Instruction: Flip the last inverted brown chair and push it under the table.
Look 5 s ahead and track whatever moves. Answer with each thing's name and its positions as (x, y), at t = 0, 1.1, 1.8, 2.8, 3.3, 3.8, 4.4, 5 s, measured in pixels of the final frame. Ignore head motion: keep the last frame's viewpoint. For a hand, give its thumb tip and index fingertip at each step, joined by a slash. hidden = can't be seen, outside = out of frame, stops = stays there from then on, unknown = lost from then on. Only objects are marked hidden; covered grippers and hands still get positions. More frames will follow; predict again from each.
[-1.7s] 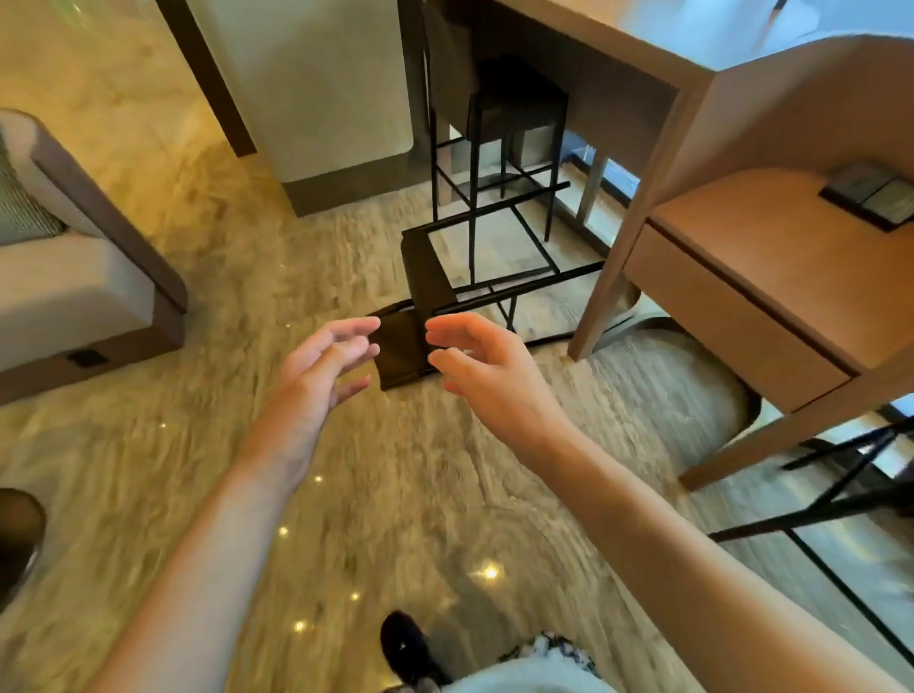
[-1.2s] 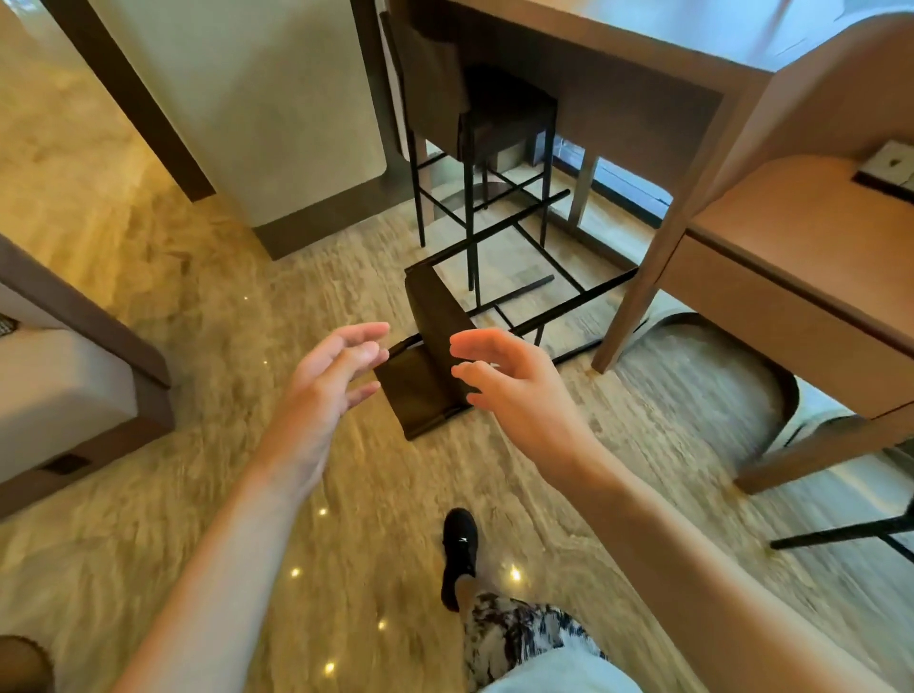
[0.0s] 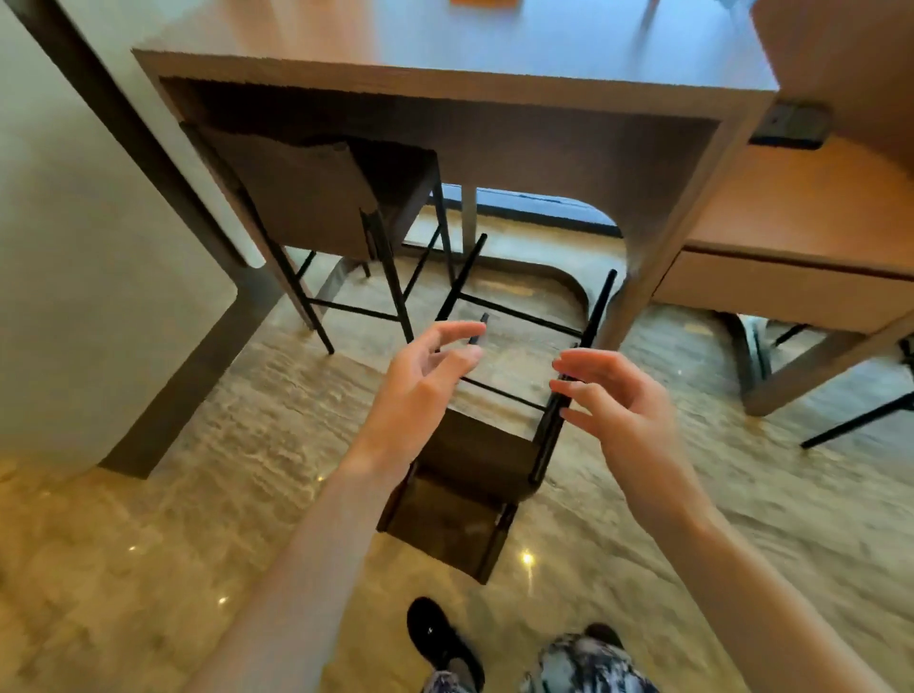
left hand: (478, 347)/(490, 324) (345, 495)/(371, 480) (371, 388)/(396, 385) (399, 493)/(408, 493) (407, 530)/(406, 528) (403, 521)/(384, 507) (401, 494)/(395, 500) (402, 499)/(396, 498)
right hand: (572, 379)/(558, 351) (527, 604)/(519, 564) (426, 435)/(433, 410) (451, 528)/(453, 522) (449, 578)/(452, 575) (472, 567)/(489, 568) (486, 544)/(491, 558) (484, 549)/(487, 561)

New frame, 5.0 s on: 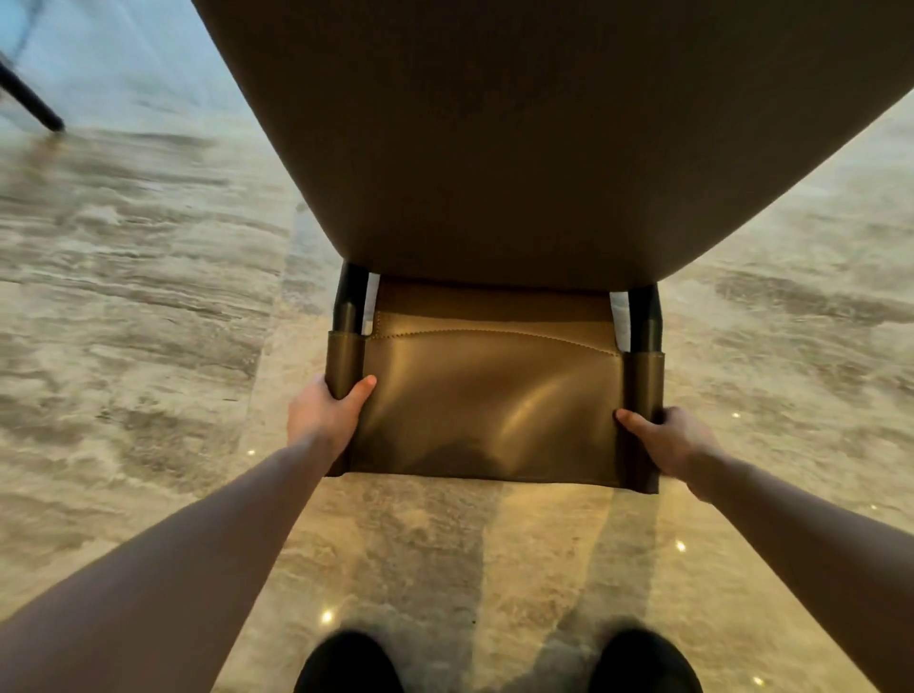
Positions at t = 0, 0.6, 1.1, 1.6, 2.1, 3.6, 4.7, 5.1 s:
left hand: (367, 375)/(350, 384) (369, 369)/(352, 385) (251, 288)/(207, 342) unknown
right hand: (618, 410)/(631, 433) (658, 404)/(669, 418) outside unknown

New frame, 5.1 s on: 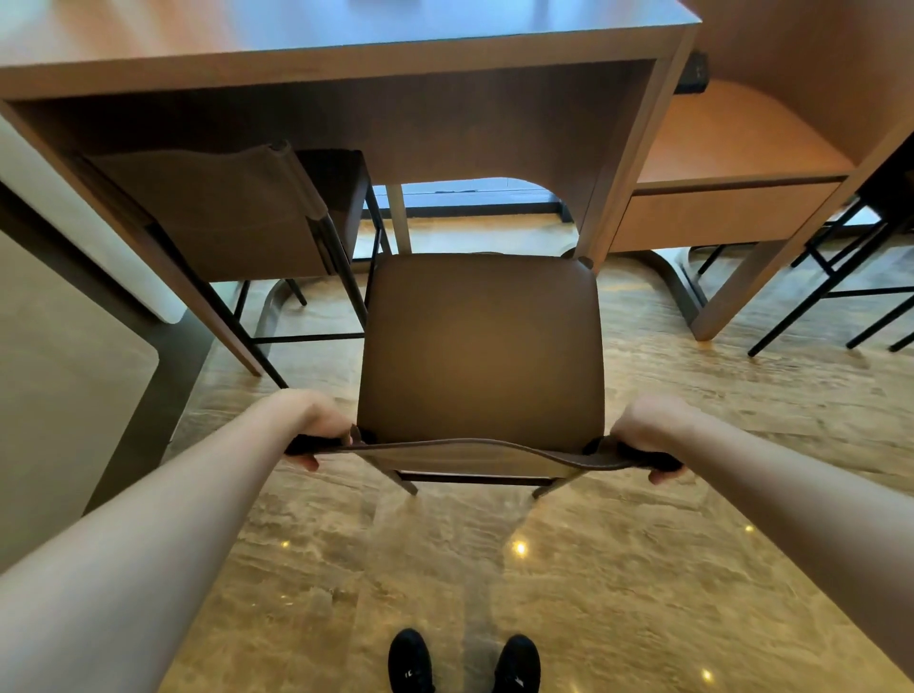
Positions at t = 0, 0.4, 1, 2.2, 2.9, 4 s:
left hand: (344, 425)/(330, 437) (351, 340)/(353, 359) (371, 285)/(367, 304) (374, 275)/(371, 292) (374, 328)/(345, 336) (387, 347)/(376, 369)
right hand: (625, 424)/(634, 438) (597, 331)/(606, 374) (593, 283)/(601, 320) (588, 277)/(596, 309) (603, 342)/(609, 343) (574, 359)/(580, 376)

